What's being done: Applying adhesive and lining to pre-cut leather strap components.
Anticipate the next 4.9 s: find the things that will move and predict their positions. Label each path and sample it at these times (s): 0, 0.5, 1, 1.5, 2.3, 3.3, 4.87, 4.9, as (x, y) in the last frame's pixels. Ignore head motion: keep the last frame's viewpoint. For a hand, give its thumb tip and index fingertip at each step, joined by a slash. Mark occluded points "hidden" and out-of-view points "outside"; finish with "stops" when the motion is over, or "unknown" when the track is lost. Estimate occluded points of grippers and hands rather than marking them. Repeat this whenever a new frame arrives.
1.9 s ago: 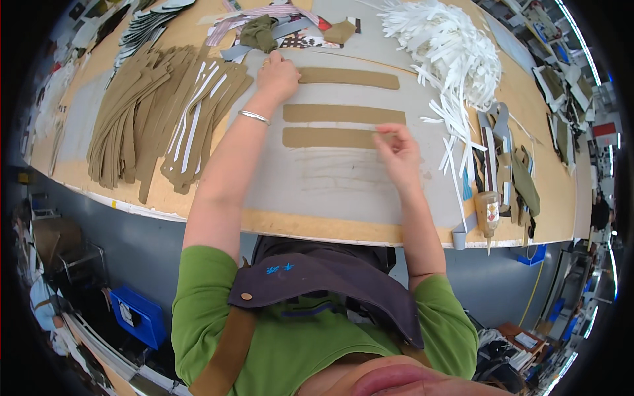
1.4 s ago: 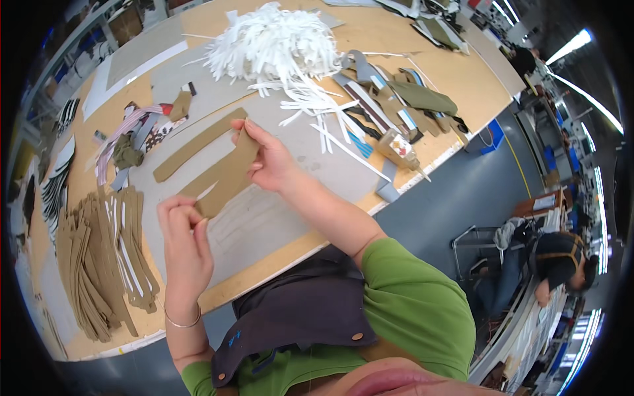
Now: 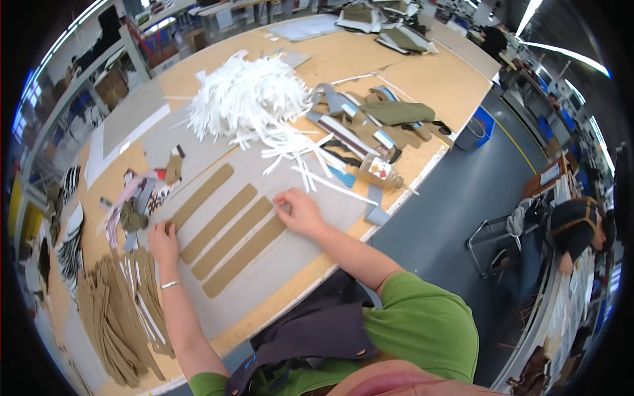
tan leather strap piece: (202, 194) (199, 194) (270, 263) (269, 268) stops
amber glue squeeze bottle: (380, 172) (380, 172) (380, 172) (380, 172) (408, 145) (230, 263) (256, 243) (257, 241)
left hand: (171, 227)/(167, 222) (166, 225)/(162, 227) (243, 292)/(236, 289) (233, 298)/(229, 299) (232, 307)/(227, 303) stops
right hand: (278, 208)/(277, 201) (269, 213)/(268, 208) (275, 212)/(255, 214) (300, 230)/(301, 217) (409, 148)/(406, 137) (242, 264)/(239, 231) (263, 243)/(262, 213) (266, 242)/(264, 212)

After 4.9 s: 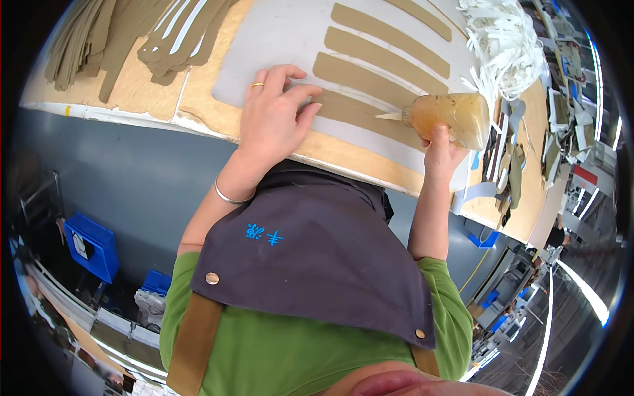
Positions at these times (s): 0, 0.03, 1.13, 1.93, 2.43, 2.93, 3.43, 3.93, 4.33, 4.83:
amber glue squeeze bottle: (447, 119) (448, 120) (510, 167) (403, 54) (433, 69) (470, 105) (491, 134) (484, 75) (416, 29) (434, 41)
left hand: (312, 106)/(315, 95) (311, 106)/(315, 95) (306, 104)/(311, 88) (313, 90)/(318, 70) (310, 89)/(317, 70) (305, 89)/(313, 70) (301, 88)/(310, 69) (300, 58)/(320, 39) (300, 61)/(323, 44) (298, 61)/(323, 44)
right hand: (435, 120)/(452, 102) (437, 122)/(454, 104) (527, 186)/(510, 151) (385, 64)/(407, 43) (417, 70)/(434, 59) (457, 100)/(466, 94) (484, 127)/(488, 126) (499, 83)/(480, 63) (403, 35)/(414, 27) (417, 43)/(434, 37)

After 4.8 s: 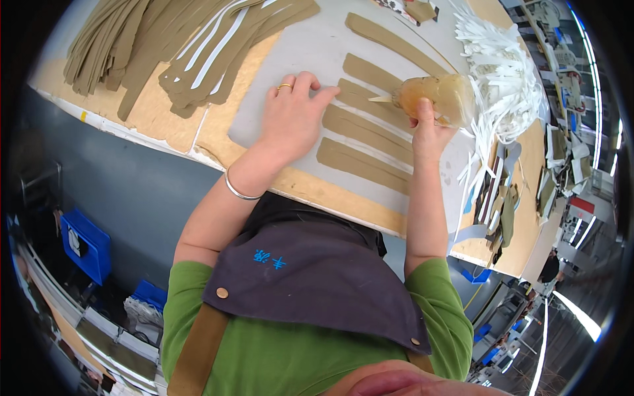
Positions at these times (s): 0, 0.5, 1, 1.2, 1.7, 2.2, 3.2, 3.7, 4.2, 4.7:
amber glue squeeze bottle: (435, 99) (468, 132) (488, 158) (504, 176) (448, 71) (437, 69) (454, 89) (482, 122) (513, 175) (472, 224)
left hand: (309, 107)/(333, 92) (304, 106)/(329, 91) (302, 103)/(326, 88) (305, 94)/(328, 81) (319, 69)/(337, 62) (320, 68)/(344, 59) (314, 71)/(344, 62) (307, 72)/(339, 63) (308, 69)/(338, 61) (297, 88)/(320, 86)
right hand: (420, 96)/(436, 89) (458, 125)/(465, 121) (484, 150)/(486, 151) (514, 179)/(503, 164) (450, 69)/(443, 66) (436, 64)/(433, 63) (442, 83)/(451, 81) (473, 114)/(477, 114) (516, 171)/(509, 169) (475, 212)/(491, 207)

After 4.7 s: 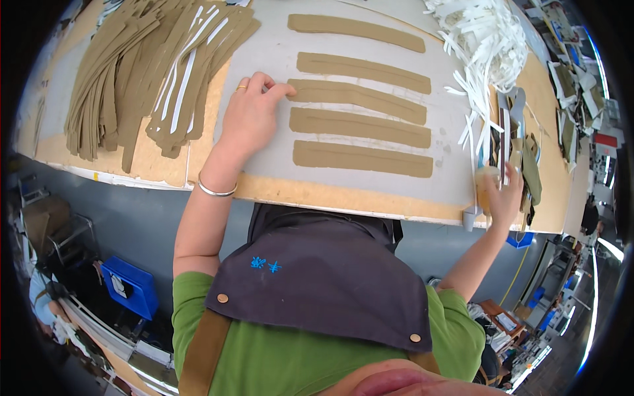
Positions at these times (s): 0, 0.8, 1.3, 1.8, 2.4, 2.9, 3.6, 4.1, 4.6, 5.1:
thin white lining strip: (472, 158) (472, 164) (470, 166) (365, 172) (369, 156) (368, 156) (367, 156) (368, 156) (359, 155) (358, 154)
left hand: (265, 102)/(286, 93) (297, 137)/(311, 125) (351, 177)/(367, 163) (341, 169)/(340, 166) (331, 152)/(329, 150) stops
right hand: (491, 175)/(507, 165) (478, 153)/(484, 153) (466, 165)/(468, 167) (390, 179)/(388, 174) (409, 160)/(412, 160) (409, 161)/(413, 159) (418, 165)/(421, 162) (423, 165)/(426, 163) (376, 160)/(375, 155) (375, 159)/(375, 155)

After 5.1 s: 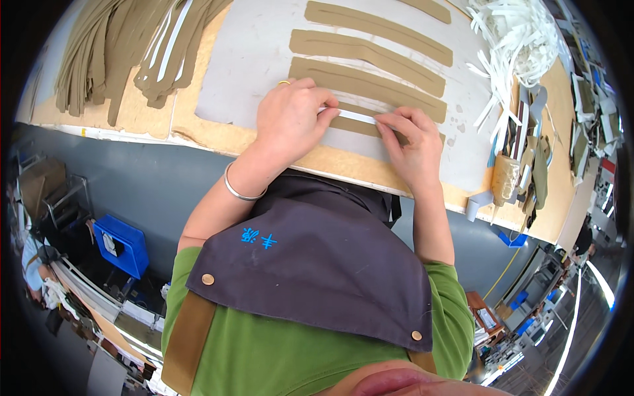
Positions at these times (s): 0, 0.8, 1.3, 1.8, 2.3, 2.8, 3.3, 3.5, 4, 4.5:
thin white lining strip: (364, 118) (345, 113) (371, 120) stops
thin white lining strip: hidden hidden hidden hidden hidden (485, 114) (495, 136) (509, 151) (414, 174) (410, 167)
left hand: (328, 112)/(330, 104) (301, 134)/(313, 110) (294, 132)/(306, 111) (291, 130)/(305, 109) (290, 131)/(303, 109) (289, 131)/(301, 109) (304, 127)/(315, 115) (342, 137)/(360, 130) (400, 162)/(423, 158) (355, 144)/(365, 132)
right hand: (382, 126)/(382, 121) (351, 133)/(349, 120) (427, 158)/(433, 147) (427, 157)/(432, 144) (426, 157)/(434, 144) (462, 138)/(473, 131) (489, 152)/(489, 153) (510, 168)/(509, 166) (389, 166)/(426, 118) (427, 133)/(435, 132)

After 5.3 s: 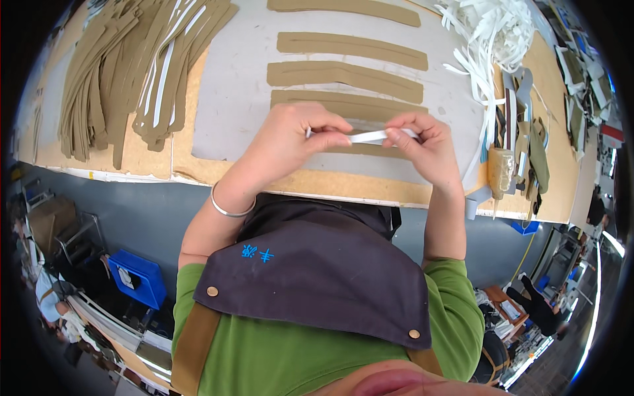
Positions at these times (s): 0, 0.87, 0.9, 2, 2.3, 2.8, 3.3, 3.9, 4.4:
thin white lining strip: (369, 137) (354, 105) (354, 106) (354, 106) (357, 107) (358, 106) (334, 104) (312, 102) (325, 102)
left hand: (341, 141)/(347, 128) (313, 101)/(304, 101) (312, 100)/(304, 101) (311, 101)/(304, 100) (310, 102)/(303, 99) (310, 101)/(302, 98) (314, 100)/(306, 98) (294, 136)/(289, 118) (296, 137)/(296, 108)
right hand: (387, 134)/(385, 128) (398, 111)/(402, 110) (398, 111)/(402, 110) (398, 112)/(402, 111) (416, 117)/(419, 114) (419, 115)/(421, 115) (356, 118)/(348, 105) (329, 127)/(321, 106) (337, 133)/(332, 107)

